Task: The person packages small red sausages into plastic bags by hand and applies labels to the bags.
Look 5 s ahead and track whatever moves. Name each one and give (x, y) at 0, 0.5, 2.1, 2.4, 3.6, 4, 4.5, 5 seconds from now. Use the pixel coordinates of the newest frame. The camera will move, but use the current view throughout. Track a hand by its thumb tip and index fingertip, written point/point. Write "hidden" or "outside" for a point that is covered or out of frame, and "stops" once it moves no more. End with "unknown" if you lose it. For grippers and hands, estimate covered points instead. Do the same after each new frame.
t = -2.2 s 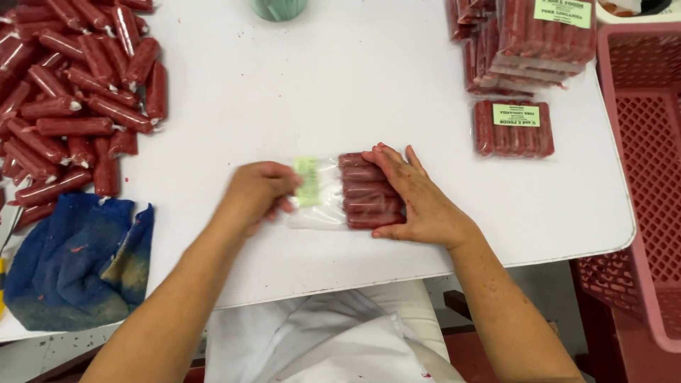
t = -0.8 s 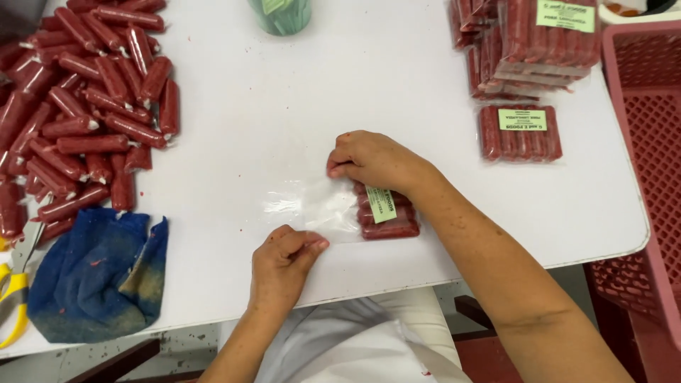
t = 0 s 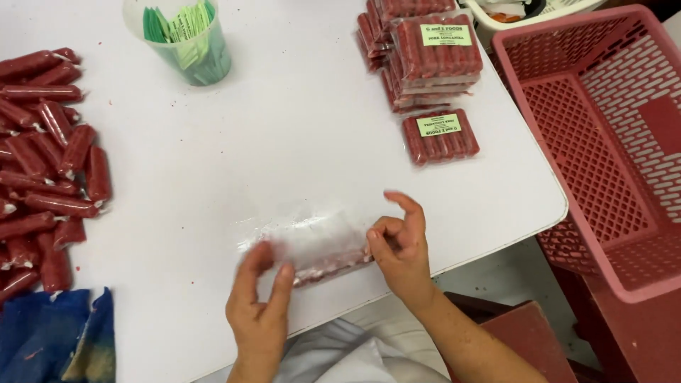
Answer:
clear plastic bag of sausages: (325, 261) (326, 259) (439, 132) stops
clear plastic bag: hidden hidden hidden hidden (272, 186) (292, 185) (288, 182) (282, 185)
bunch of small red sausages: hidden hidden hidden hidden hidden hidden (149, 151) (195, 206)
small red sausage: hidden hidden hidden hidden hidden hidden (93, 121) (146, 161)
left hand: (292, 276)/(265, 254) (316, 272)/(324, 243) outside outside (248, 198)/(244, 218) (65, 44)/(32, 31) (179, 166)/(167, 158) (185, 206)/(170, 190)
right hand: (371, 232)/(388, 198) (342, 275)/(356, 201) unknown

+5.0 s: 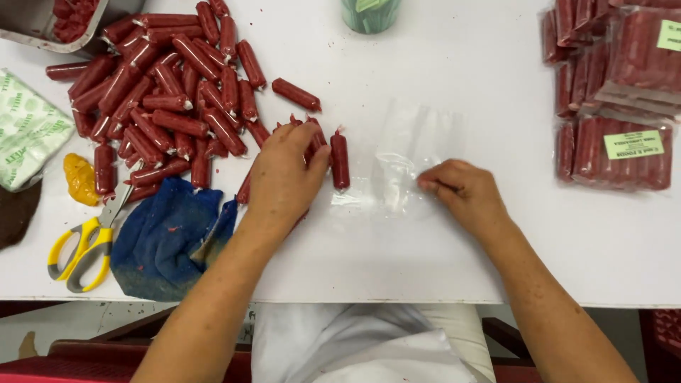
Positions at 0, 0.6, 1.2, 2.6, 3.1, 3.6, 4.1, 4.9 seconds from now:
clear plastic bag: (417, 157) (482, 195) (489, 195) (496, 197) (490, 202) (513, 225) (471, 206) (428, 209)
bunch of small red sausages: (328, 151) (343, 164) (404, 225) (411, 219) (387, 220) (445, 251) (413, 238) (432, 204)
left hand: (325, 149)/(315, 129) (363, 177)/(346, 144) (299, 233)/(294, 204) (425, 247)/(443, 233) (398, 252)/(404, 202) (440, 281)/(471, 236) (435, 267)/(429, 217) (413, 234)/(401, 189)
right hand: (425, 183)/(422, 180) (451, 245)/(443, 229) (463, 251)/(451, 233) (461, 252)/(457, 240) (465, 258)/(453, 224) (471, 274)/(460, 222) (434, 265)/(421, 222) (388, 281)/(362, 261)

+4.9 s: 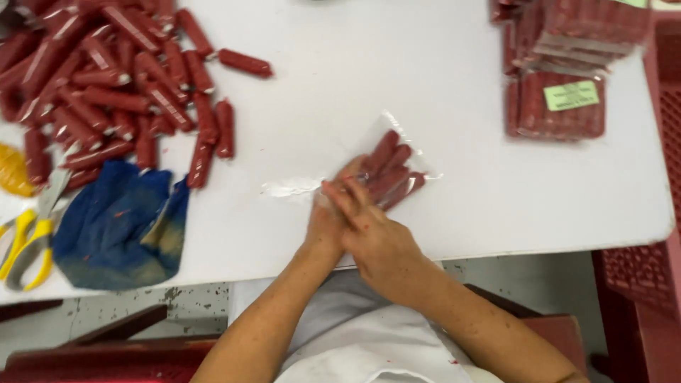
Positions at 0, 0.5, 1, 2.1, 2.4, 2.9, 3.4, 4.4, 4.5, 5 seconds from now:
clear plastic bag: (383, 170) (363, 176) (356, 181) (358, 184) (360, 180) (360, 180) (364, 177) (382, 161) (390, 154) (381, 182)
bunch of small red sausages: (392, 170) (380, 168) (376, 172) (375, 174) (374, 172) (371, 173) (375, 172) (394, 145) (397, 144) (386, 163)
small red sausage: (225, 129) (225, 129) (225, 129) (282, 232) (311, 220) (345, 204) (357, 182) (385, 142) (387, 141) (367, 165)
left hand: (373, 199)/(359, 155) (372, 197)/(379, 171) (271, 179)/(281, 172) (271, 252)/(269, 230) (296, 244)/(286, 223) (323, 227)/(328, 213) (341, 204)/(356, 189) (345, 210)/(321, 191) (347, 190)/(323, 154) (346, 237)/(341, 241)
right hand: (346, 242)/(319, 224) (405, 165)/(407, 147) (403, 173)/(396, 148) (405, 174)/(399, 142) (405, 174)/(398, 142) (403, 176)/(397, 144) (405, 174)/(397, 140) (347, 237)/(352, 177) (353, 205)/(341, 165) (358, 205)/(349, 192)

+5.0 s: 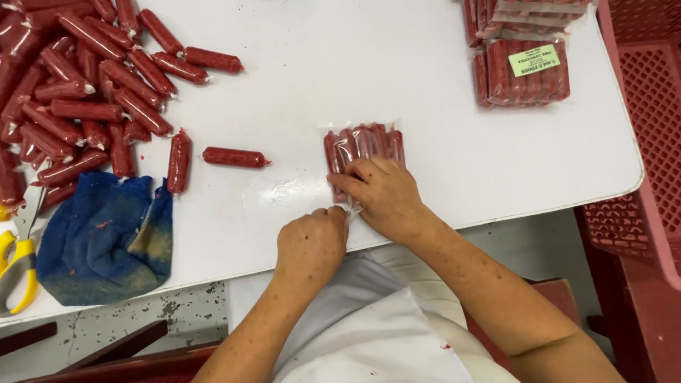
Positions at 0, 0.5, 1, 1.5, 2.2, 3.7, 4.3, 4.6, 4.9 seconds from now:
clear plastic bag: (364, 165) (361, 168) (371, 168) (337, 197) (360, 185) (368, 181) (370, 186) stops
bunch of small red sausages: (367, 147) (365, 149) (375, 157) (357, 178) (387, 185) stops
small red sausage: (348, 149) (349, 145) (359, 148) (342, 170) (380, 167) (383, 164) (395, 169) stops
left hand: (336, 223)/(331, 228) (361, 205)/(355, 178) (385, 201)/(397, 166) (297, 220)/(263, 186) (305, 216)/(266, 153) (140, 194)/(57, 161) (122, 238)/(94, 230) (135, 246)/(123, 234) (125, 241)/(114, 230)
right hand: (344, 190)/(334, 177) (395, 217)/(387, 204) (381, 232)/(378, 229) (353, 161)/(331, 149) (369, 227)/(388, 147) (375, 218)/(390, 142) outside outside outside

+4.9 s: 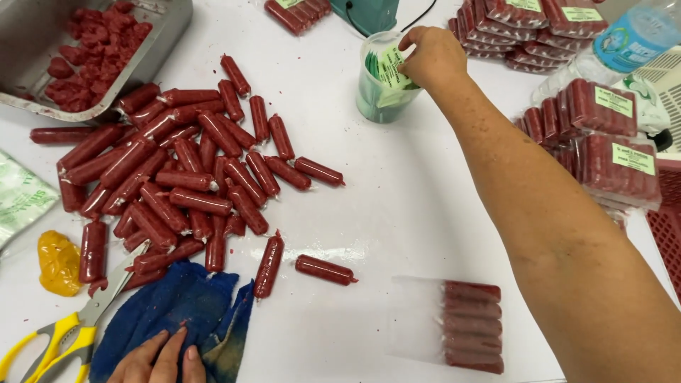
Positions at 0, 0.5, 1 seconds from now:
small red sausage: (472, 309) (465, 305) (457, 301)
green paper label: (393, 66) (401, 248) (371, 300)
left hand: (188, 343)/(178, 327) (346, 310)/(324, 276) (373, 309)/(368, 308)
right hand: (405, 70)/(402, 51) (408, 254)/(418, 194) (466, 378)/(475, 281)

